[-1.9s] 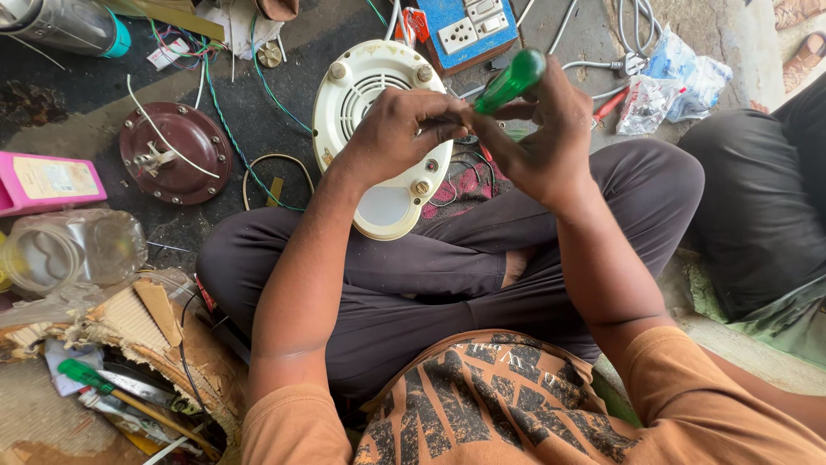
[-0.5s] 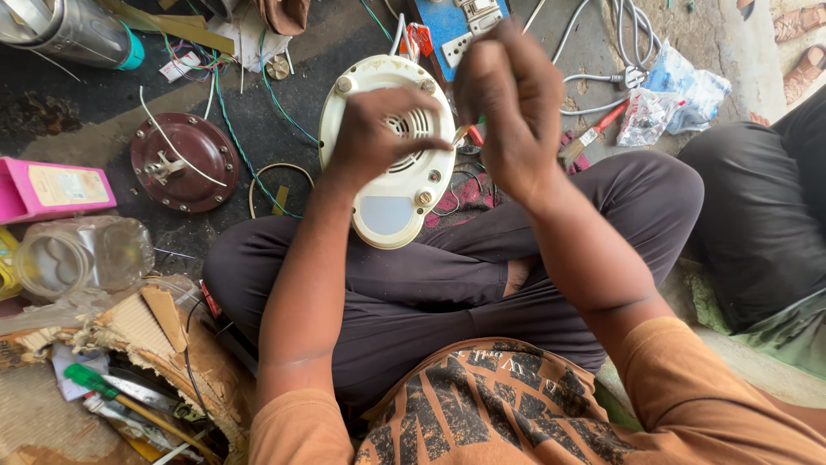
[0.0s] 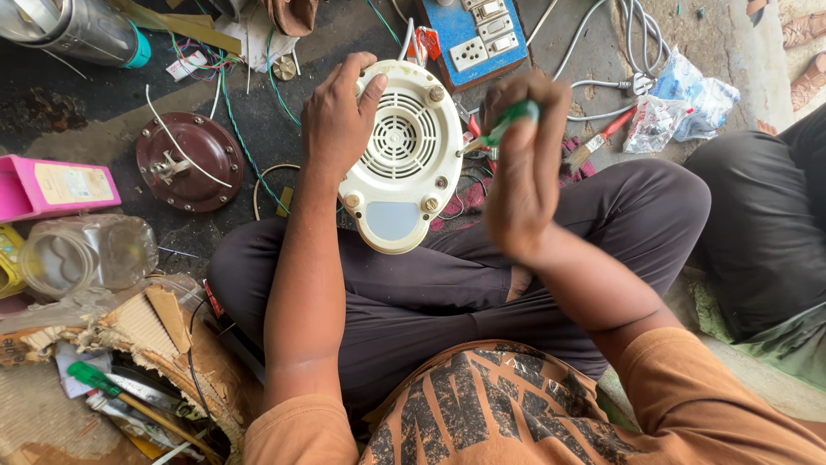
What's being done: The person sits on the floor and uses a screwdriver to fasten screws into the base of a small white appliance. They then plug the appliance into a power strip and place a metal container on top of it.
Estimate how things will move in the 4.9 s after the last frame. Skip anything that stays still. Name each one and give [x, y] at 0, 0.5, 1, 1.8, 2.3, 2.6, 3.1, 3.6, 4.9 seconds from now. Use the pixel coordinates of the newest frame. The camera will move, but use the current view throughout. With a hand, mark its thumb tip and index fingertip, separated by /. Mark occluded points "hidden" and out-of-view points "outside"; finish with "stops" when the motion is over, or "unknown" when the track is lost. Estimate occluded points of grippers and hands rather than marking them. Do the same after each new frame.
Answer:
green-handled screwdriver: [497, 133] [512, 158] [486, 142] [488, 138] [488, 150] [491, 146] [493, 140] [465, 125] [455, 50]
white mixer grinder base: [398, 152] [403, 154] [406, 164] [406, 164] [406, 164] [406, 164] [406, 164] [406, 164] [415, 174]
left hand: [381, 75]/[369, 62] [390, 76]/[375, 63] [462, 157]/[465, 129] [479, 170]/[476, 153] [493, 178]/[494, 150] [506, 158]/[481, 137] [504, 152]/[483, 131] [500, 156]/[478, 136] [453, 73]/[422, 61]
right hand: [525, 126]/[496, 120] [544, 101]/[510, 142] [465, 161]/[476, 118] [509, 187]/[466, 160] [532, 174]/[470, 157] [486, 194]/[483, 146] [495, 194]/[492, 115] [536, 153]/[508, 85] [467, 84]/[496, 84]

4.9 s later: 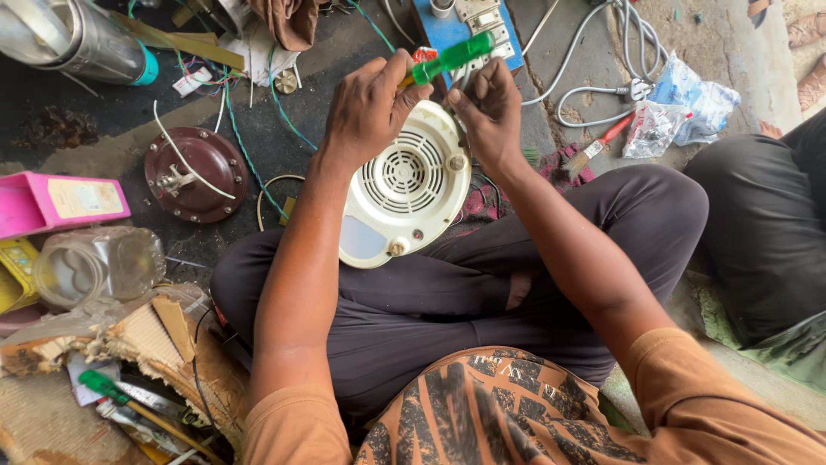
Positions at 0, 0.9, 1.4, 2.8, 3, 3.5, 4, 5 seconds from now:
green-handled screwdriver: [436, 65] [422, 56] [450, 57] [427, 75] [412, 62] [309, 105] stops
white mixer grinder base: [401, 181] [418, 171] [419, 157] [399, 177] [397, 178] [395, 178] [394, 181] [387, 182]
left hand: [434, 85]/[406, 75] [443, 81]/[448, 71] [473, 79]/[479, 66] [358, 100]/[358, 119] [337, 103]/[344, 124] [333, 121]/[343, 120] [340, 134]/[354, 119] [335, 119]/[324, 95]
right hand: [452, 95]/[480, 95] [479, 126]/[482, 116] [503, 143]/[497, 129] [425, 70]/[413, 13] [411, 76]/[397, 41] [314, 124]/[301, 108] [310, 110]/[304, 101] [308, 109]/[305, 91]

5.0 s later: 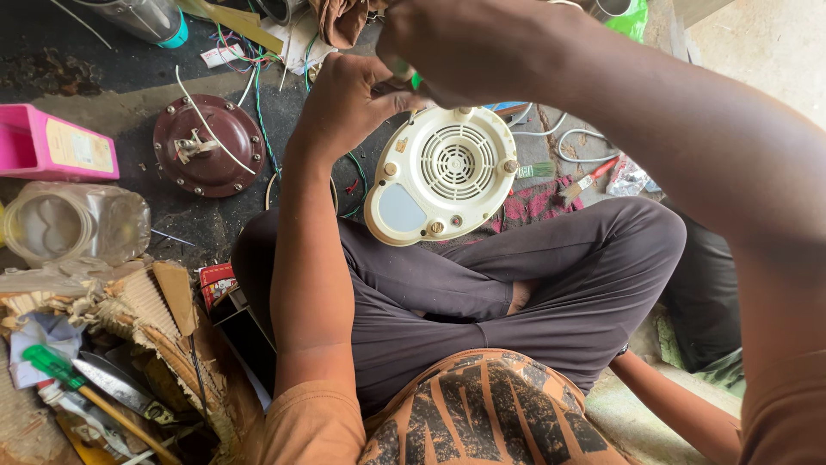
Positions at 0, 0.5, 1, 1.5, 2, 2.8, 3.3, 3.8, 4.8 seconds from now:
green-handled screwdriver: [416, 81] [425, 67] [427, 76] [426, 88] [439, 56] [432, 66] [425, 67] [423, 84] [422, 89]
left hand: [422, 102]/[416, 80] [427, 103]/[427, 84] [430, 109]/[422, 87] [437, 105]/[423, 76] [434, 98]/[438, 81] [439, 106]/[415, 90] [432, 105]/[427, 90] [456, 111]/[402, 97] [436, 110]/[440, 90]
right hand: [422, 84]/[426, 68] [429, 88]/[447, 58] [424, 100]/[443, 65] [428, 77]/[445, 59] [426, 82]/[434, 35] [436, 88]/[433, 56] [422, 99]/[428, 44] [428, 111]/[448, 75] [443, 103]/[429, 89]

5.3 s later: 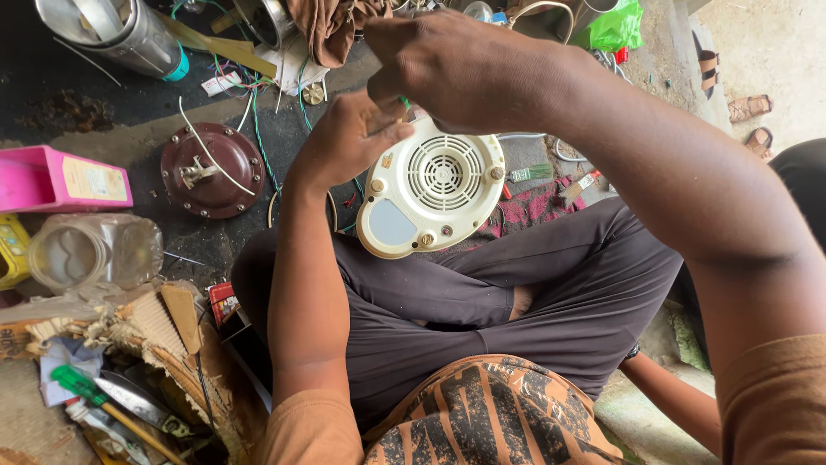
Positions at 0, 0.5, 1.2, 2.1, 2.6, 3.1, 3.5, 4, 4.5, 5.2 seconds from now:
green-handled screwdriver: [403, 102] [390, 70] [420, 86] [390, 84] [383, 79] [416, 92] [422, 92] [429, 93] [424, 107] [431, 64]
left hand: [414, 130]/[407, 105] [429, 131]/[405, 107] [456, 102]/[393, 105] [455, 107]/[404, 111] [437, 99]/[411, 102] [448, 105]/[442, 94] [459, 105]/[454, 94] [466, 106]/[451, 79] [441, 116]/[436, 107] [451, 170]/[428, 115]
right hand: [413, 112]/[382, 102] [417, 104]/[374, 102] [501, 140]/[492, 129] [509, 154]/[509, 141] [509, 147]/[510, 136] [518, 146]/[519, 135] [524, 149]/[524, 139] [526, 146]/[526, 136] [431, 133]/[426, 61] [409, 103]/[385, 31]

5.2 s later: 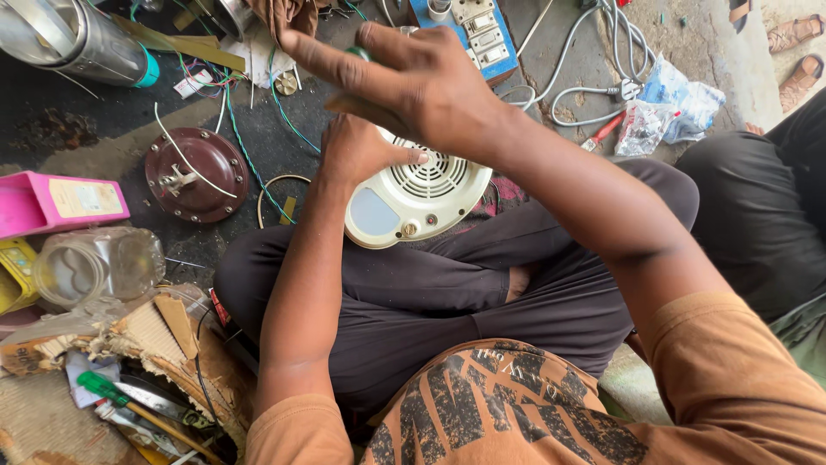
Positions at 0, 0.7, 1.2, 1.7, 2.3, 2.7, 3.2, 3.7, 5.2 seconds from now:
green-handled screwdriver: [360, 65] [373, 88] [361, 85] [368, 81] [365, 82] [360, 82] [367, 86] [357, 85] [498, 219]
left hand: [425, 160]/[396, 103] [422, 161]/[390, 103] [422, 163]/[390, 106] [424, 162]/[385, 104] [423, 159]/[380, 102] [421, 159]/[383, 109] [422, 159]/[379, 116] [421, 162]/[385, 113] [458, 231]/[462, 180]
right hand: [348, 107]/[296, 40] [360, 82]/[331, 10] [356, 85]/[321, 38] [351, 93]/[347, 51] [356, 96]/[354, 64] [361, 98]/[334, 54] [340, 94]/[322, 38] [357, 99]/[329, 56] [484, 222]/[475, 181]

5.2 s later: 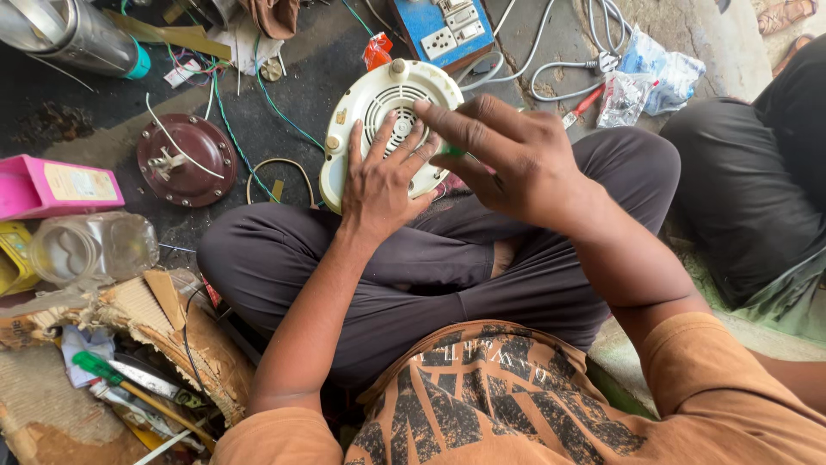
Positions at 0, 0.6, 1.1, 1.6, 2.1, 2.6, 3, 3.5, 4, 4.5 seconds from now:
green-handled screwdriver: [452, 150] [422, 149] [364, 57] [451, 48] [488, 117] [491, 109] [480, 106] [460, 92] [451, 73] [452, 79]
white mixer grinder base: [392, 137] [381, 130] [356, 109] [360, 100] [372, 118] [369, 114] [362, 77] [360, 62] stops
left hand: [435, 194]/[436, 141] [415, 197]/[418, 152] [370, 155]/[371, 104] [368, 179]/[390, 115] [404, 185]/[393, 138] [397, 180]/[390, 135] [372, 142]/[368, 105] [371, 102]/[339, 65] [369, 88]/[339, 53] [361, 89]/[334, 52]
right hand: [443, 159]/[422, 105] [429, 162]/[392, 106] [345, 59]/outside [442, 60]/[437, 27] [465, 123]/[461, 112] [480, 112]/[467, 106] [479, 100]/[464, 94] [451, 86]/[439, 77] [455, 60]/[442, 56] [456, 71]/[438, 70]

